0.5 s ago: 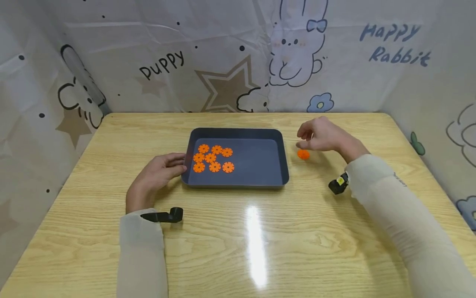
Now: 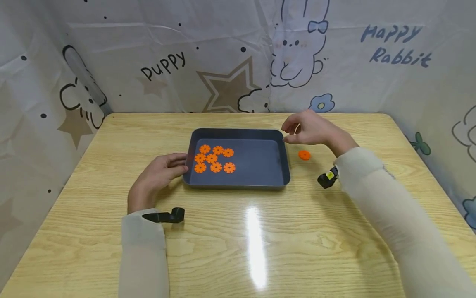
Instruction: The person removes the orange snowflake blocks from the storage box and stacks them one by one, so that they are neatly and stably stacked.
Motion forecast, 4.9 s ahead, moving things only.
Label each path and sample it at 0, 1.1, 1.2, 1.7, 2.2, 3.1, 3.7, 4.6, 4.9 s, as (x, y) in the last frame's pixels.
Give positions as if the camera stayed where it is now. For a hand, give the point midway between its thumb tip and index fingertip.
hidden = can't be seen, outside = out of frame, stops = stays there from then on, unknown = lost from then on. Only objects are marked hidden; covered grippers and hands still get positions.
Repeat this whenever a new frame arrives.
right hand: (283, 137) (254, 136) (251, 136) (242, 138) (236, 141) (229, 149) (227, 153) (231, 155) (231, 154)

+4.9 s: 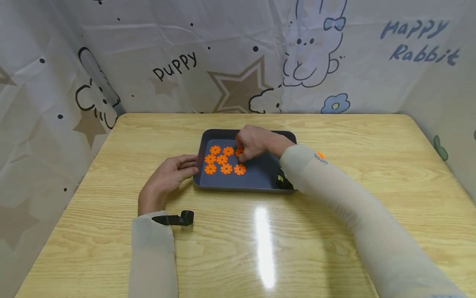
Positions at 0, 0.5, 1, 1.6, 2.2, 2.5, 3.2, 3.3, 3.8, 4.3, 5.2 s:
orange snowflake block: (239, 152) (246, 150) (256, 142) (267, 137) (281, 135) (288, 137) (305, 142) (308, 143) (316, 150) (318, 154) (318, 155)
right hand: (242, 155) (246, 152) (255, 145) (265, 141) (279, 138) (286, 139) (305, 144) (307, 145) (314, 151) (315, 155) (316, 157)

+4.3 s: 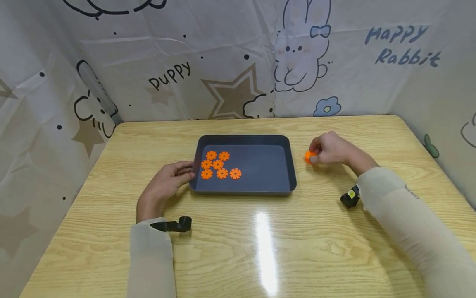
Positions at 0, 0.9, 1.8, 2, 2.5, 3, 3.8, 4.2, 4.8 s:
right hand: (308, 157) (309, 158) (297, 148) (292, 144) (278, 139) (266, 141) (250, 143) (244, 146) (240, 150)

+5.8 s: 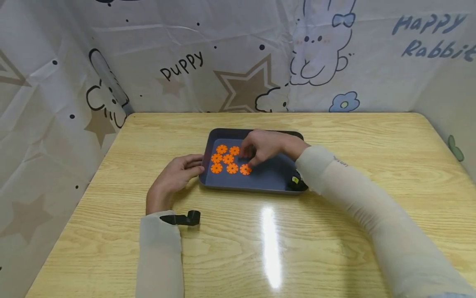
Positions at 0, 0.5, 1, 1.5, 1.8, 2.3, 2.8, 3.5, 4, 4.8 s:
orange snowflake block: (245, 169) (245, 170) (245, 168) (245, 166) (245, 165) (245, 163) (244, 159) (251, 151) (260, 146) (277, 142)
right hand: (244, 162) (242, 168) (243, 169) (243, 167) (244, 165) (244, 164) (242, 160) (251, 152) (260, 148) (276, 145)

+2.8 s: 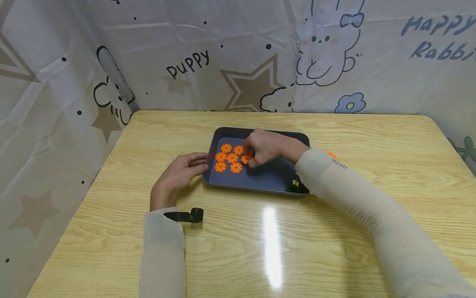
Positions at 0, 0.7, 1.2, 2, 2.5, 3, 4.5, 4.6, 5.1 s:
orange snowflake block: (248, 159) (255, 151) (265, 146) (282, 143) (291, 142) (300, 141) (327, 151) (328, 152) (330, 156)
right hand: (246, 160) (255, 152) (265, 148) (280, 145) (290, 144) (298, 144) (324, 153) (325, 153) (327, 156)

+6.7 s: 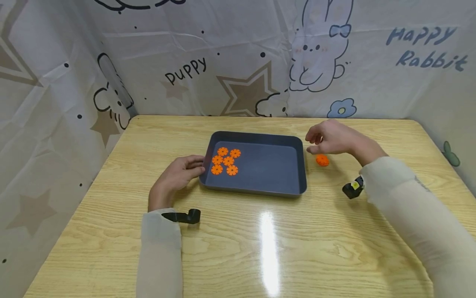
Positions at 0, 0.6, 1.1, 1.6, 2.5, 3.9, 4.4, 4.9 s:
right hand: (306, 147) (292, 143) (280, 143) (268, 142) (252, 145) (233, 153) (234, 156) (236, 157)

